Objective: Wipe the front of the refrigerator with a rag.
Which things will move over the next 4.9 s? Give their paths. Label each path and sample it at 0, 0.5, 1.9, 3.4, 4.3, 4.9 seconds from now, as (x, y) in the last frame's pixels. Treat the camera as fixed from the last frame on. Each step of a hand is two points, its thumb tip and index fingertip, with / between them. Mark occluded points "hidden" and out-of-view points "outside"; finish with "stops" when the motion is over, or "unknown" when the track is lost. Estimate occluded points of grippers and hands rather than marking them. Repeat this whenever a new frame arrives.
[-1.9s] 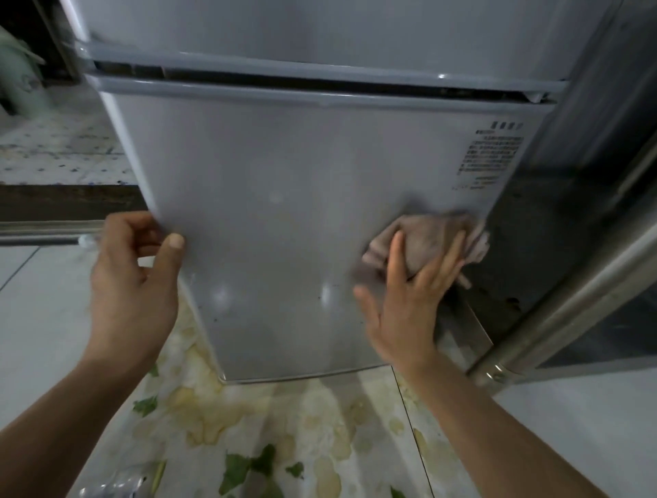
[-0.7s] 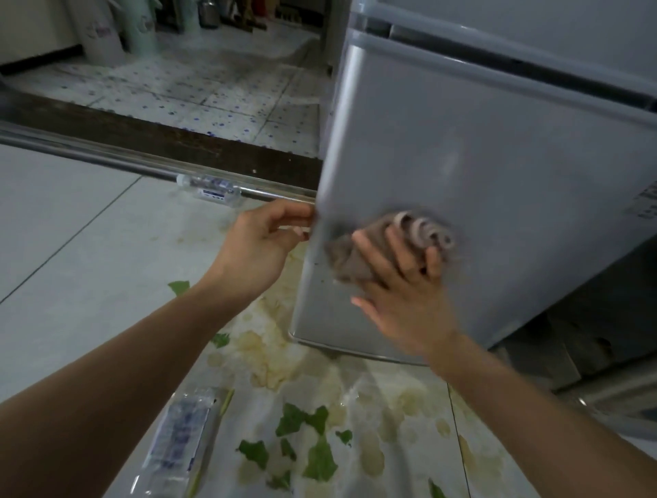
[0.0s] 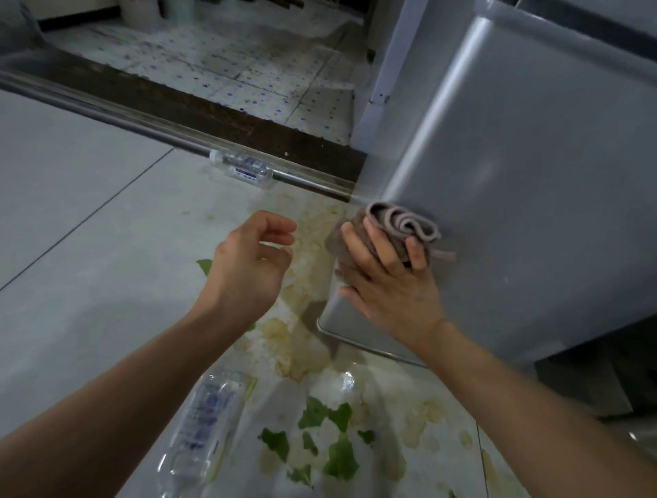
brown cloth rag: (384, 238) (450, 230) (542, 325) outside (513, 346) (449, 340)
left hand: (283, 246)/(296, 224) (324, 253)/(329, 230) (381, 247)/(363, 224) (375, 247)/(361, 223) (355, 274)/(347, 267) (355, 274)/(346, 266)
right hand: (348, 274)/(345, 235) (415, 269)/(405, 234) (481, 342)/(526, 305) outside (500, 355)/(509, 349) (435, 341)/(434, 343)

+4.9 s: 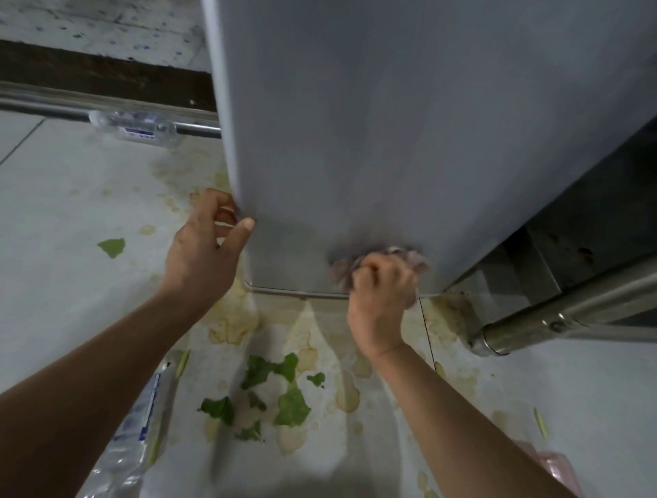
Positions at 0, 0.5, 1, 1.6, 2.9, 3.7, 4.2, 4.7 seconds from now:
brown cloth rag: (378, 266) (357, 240) (308, 226) (271, 196) (306, 280) (459, 296) (443, 292) (401, 303)
left hand: (249, 215)/(239, 209) (231, 242)/(243, 221) (197, 272)/(210, 245) (176, 286)/(189, 272) (250, 246)/(243, 240) (252, 249)/(247, 240) (251, 250)/(244, 241) (248, 249)/(242, 243)
right hand: (365, 270)/(361, 273) (344, 234)/(333, 236) (290, 222)/(278, 231) (243, 215)/(228, 211) (283, 292)/(277, 296) (466, 304)/(477, 287) (435, 289)/(450, 286) (396, 303)/(403, 299)

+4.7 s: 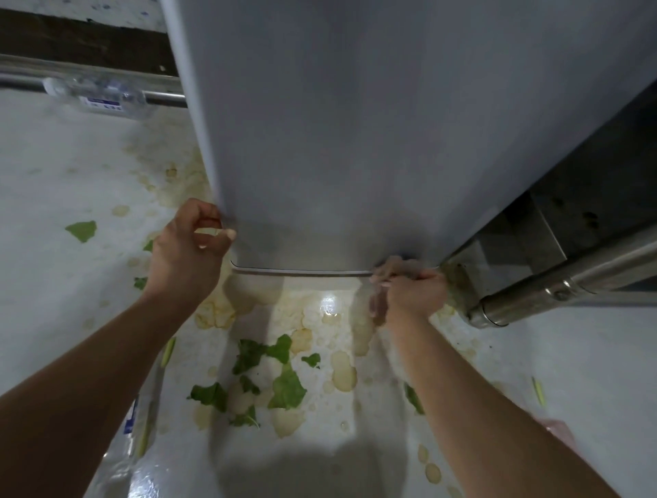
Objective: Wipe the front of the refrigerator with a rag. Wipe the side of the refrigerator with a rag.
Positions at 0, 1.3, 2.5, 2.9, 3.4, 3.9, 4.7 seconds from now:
brown cloth rag: (397, 277) (220, 289) hidden hidden hidden hidden hidden
left hand: (229, 226)/(222, 219) (176, 281)/(188, 242) unknown
right hand: (391, 278)/(399, 273) (239, 289)/(230, 278) unknown

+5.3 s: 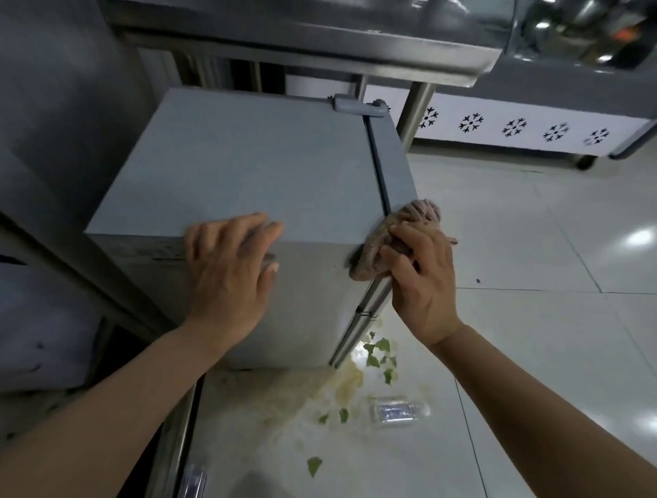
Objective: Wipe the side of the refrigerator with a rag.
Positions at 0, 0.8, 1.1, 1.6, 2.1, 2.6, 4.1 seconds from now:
brown cloth rag: (396, 239) (368, 299) (353, 249) (294, 263) (224, 250) (204, 251) (260, 315)
left hand: (271, 263)/(276, 226) (245, 265)/(252, 228) (178, 252)/(162, 214) (137, 254)/(108, 217) (138, 258)/(112, 220) (122, 278)/(76, 241) (193, 304)/(127, 281)
right hand: (384, 250)/(386, 246) (353, 310)/(347, 297) (335, 255)/(338, 230) (282, 270)/(280, 236) (213, 259)/(206, 218) (203, 256)/(175, 233) (265, 322)/(234, 314)

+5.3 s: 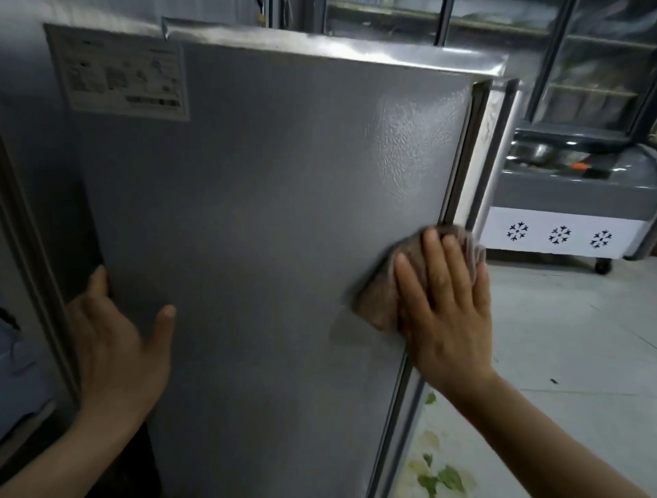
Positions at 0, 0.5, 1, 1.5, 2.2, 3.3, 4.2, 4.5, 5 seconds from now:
brown cloth rag: (416, 277) (396, 285) (286, 331) (227, 354) (145, 255) (261, 415) (400, 370) (405, 366) (389, 393)
left hand: (170, 305)/(107, 269) (168, 323)/(116, 289) (169, 330)/(118, 293) (158, 380)/(130, 323) (121, 416)/(106, 363) (180, 393)/(148, 371) (192, 415)/(146, 399) (189, 420)/(147, 396) (184, 431)/(159, 408)
right hand: (396, 296)/(406, 245) (388, 292)/(379, 250) (293, 338)/(252, 307) (232, 362)/(194, 342) (136, 280)/(108, 244) (263, 429)/(229, 415) (389, 381)/(379, 372) (386, 376)/(386, 366) (373, 405)/(369, 396)

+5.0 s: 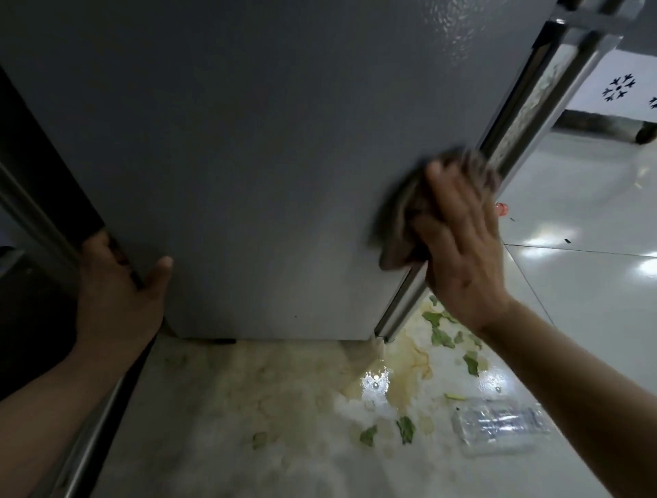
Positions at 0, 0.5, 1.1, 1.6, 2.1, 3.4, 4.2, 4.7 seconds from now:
brown cloth rag: (436, 208) (310, 280) (244, 281) (163, 279) (167, 278) (236, 315) (287, 329) (318, 322)
left hand: (171, 254)/(134, 228) (170, 261)/(129, 235) (150, 288)/(108, 223) (125, 310)/(111, 246) (106, 334)/(94, 281) (149, 346)/(145, 273) (167, 357)/(158, 290) (177, 359)/(175, 309)
right hand: (409, 226)/(409, 212) (309, 291)/(280, 278) (248, 288)/(209, 276) (177, 299)/(143, 285) (173, 308)/(151, 291) (271, 321)/(215, 327) (318, 329)/(269, 350) (355, 334)/(296, 345)

